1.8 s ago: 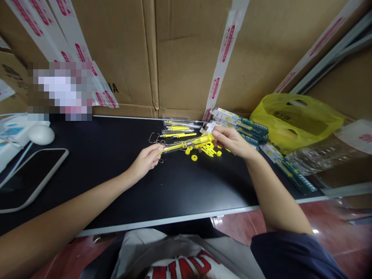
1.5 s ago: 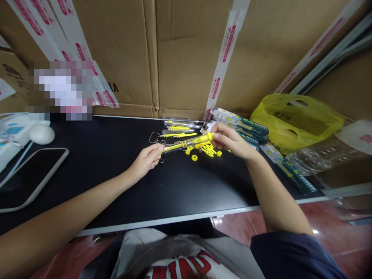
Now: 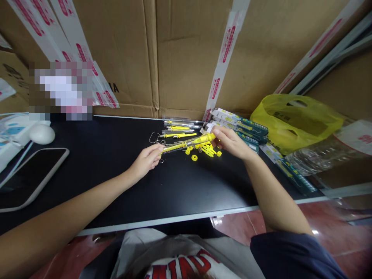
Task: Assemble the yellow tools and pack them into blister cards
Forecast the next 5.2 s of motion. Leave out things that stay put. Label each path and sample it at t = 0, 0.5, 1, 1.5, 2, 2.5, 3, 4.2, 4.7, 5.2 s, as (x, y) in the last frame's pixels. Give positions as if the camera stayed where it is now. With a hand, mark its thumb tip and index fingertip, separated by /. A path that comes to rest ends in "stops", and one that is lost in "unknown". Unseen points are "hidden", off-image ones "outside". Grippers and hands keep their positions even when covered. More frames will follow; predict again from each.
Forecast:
right hand: (212, 130)/(214, 143) (212, 131)/(215, 144) (214, 128)/(213, 138) (211, 131)/(215, 146) (214, 128)/(223, 149) (214, 128)/(212, 132) (212, 130)/(213, 135) (210, 136)/(210, 134) (210, 139)/(211, 131) (209, 139)/(210, 132)

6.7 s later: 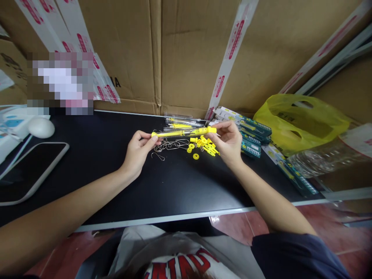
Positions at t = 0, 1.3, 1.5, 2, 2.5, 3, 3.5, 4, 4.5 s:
right hand: (208, 135)/(216, 129) (209, 137)/(220, 128) (211, 133)/(223, 133) (211, 132)/(220, 126) (210, 134)/(219, 125) (209, 138)/(214, 127) (211, 139)/(220, 131) (207, 140)/(214, 132) (208, 143)/(212, 133)

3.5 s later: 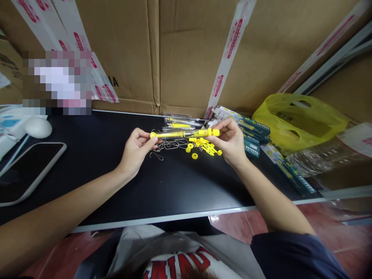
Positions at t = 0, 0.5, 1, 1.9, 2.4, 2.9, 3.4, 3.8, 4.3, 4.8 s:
right hand: (209, 138)/(218, 131) (206, 139)/(212, 131) (206, 142)/(211, 132) (204, 146)/(206, 134) (203, 144)/(206, 135) (203, 145)/(207, 134) stops

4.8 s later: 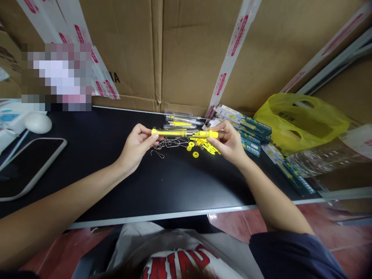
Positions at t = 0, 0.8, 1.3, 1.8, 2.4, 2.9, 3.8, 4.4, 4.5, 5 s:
yellow and clear spring scale: (185, 133) (184, 134) (184, 134) (184, 135) (192, 135) (166, 166) (151, 155) (153, 156) (154, 158) (154, 161)
left hand: (161, 134)/(150, 134) (160, 134)/(149, 134) (160, 134)/(149, 134) (160, 134)/(149, 134) (169, 144)/(165, 137) (181, 160)/(183, 153) (161, 138)/(161, 135) (165, 140)/(165, 139) (166, 142)/(166, 141) (167, 144)/(167, 144)
right hand: (207, 141)/(211, 134) (205, 143)/(209, 134) (205, 144)/(210, 135) (206, 142)/(213, 136) (216, 129)/(216, 127) (187, 154)/(183, 146) (183, 144)/(183, 144) (189, 128)/(187, 128) (190, 129)/(188, 129) (192, 130)/(189, 132)

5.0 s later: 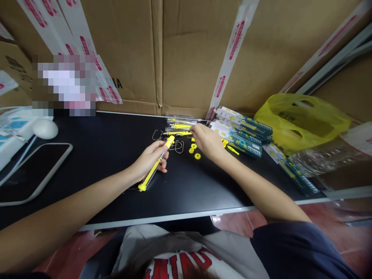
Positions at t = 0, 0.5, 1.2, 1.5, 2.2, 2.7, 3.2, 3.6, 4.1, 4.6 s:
yellow and clear spring scale: (157, 164) (158, 167) (158, 169) (157, 173) (158, 173) (157, 175) (156, 175) (155, 175) (155, 175) (160, 169)
left hand: (169, 146)/(169, 146) (172, 149)/(172, 151) (175, 151)/(173, 155) (177, 150)/(172, 157) (175, 147)/(173, 156) (172, 147)/(174, 161) (171, 149)/(173, 162) (172, 150)/(169, 163) (169, 153)/(173, 163) (172, 147)/(176, 160)
right hand: (193, 133)/(191, 134) (182, 146)/(180, 146) (180, 148)/(179, 149) (177, 151)/(177, 152) (175, 149)/(181, 150) (174, 152)/(181, 146) (175, 154)/(181, 146) (176, 154)/(181, 146) (176, 153)/(182, 145) (179, 147)/(186, 142)

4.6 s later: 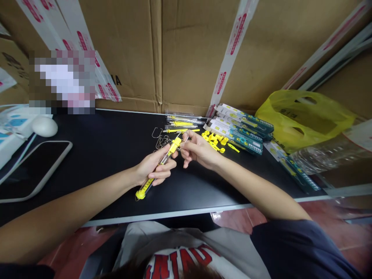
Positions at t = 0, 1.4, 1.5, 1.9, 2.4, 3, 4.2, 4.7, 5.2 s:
yellow and clear spring scale: (160, 167) (163, 160) (165, 159) (181, 137) (187, 139) (187, 137) (197, 131) (192, 131) (172, 147)
metal wire hanging ring: (183, 139) (175, 143) (176, 142) (192, 122) (191, 123) (190, 122) (202, 115) (198, 118) hidden
left hand: (171, 144)/(175, 157) (177, 152)/(167, 148) (177, 151)/(166, 148) (179, 150)/(179, 150) (184, 163)/(188, 158) (185, 164)/(184, 158) (185, 168)/(182, 173) (179, 161)/(175, 165) (173, 153)/(172, 133)
right hand: (178, 144)/(186, 139) (174, 148)/(173, 144) (175, 146)/(172, 143) (195, 122)/(188, 120) (194, 122)/(186, 121) (191, 127)/(186, 123) (204, 114)/(199, 114) (201, 117)/(197, 116) (176, 144)/(178, 140)

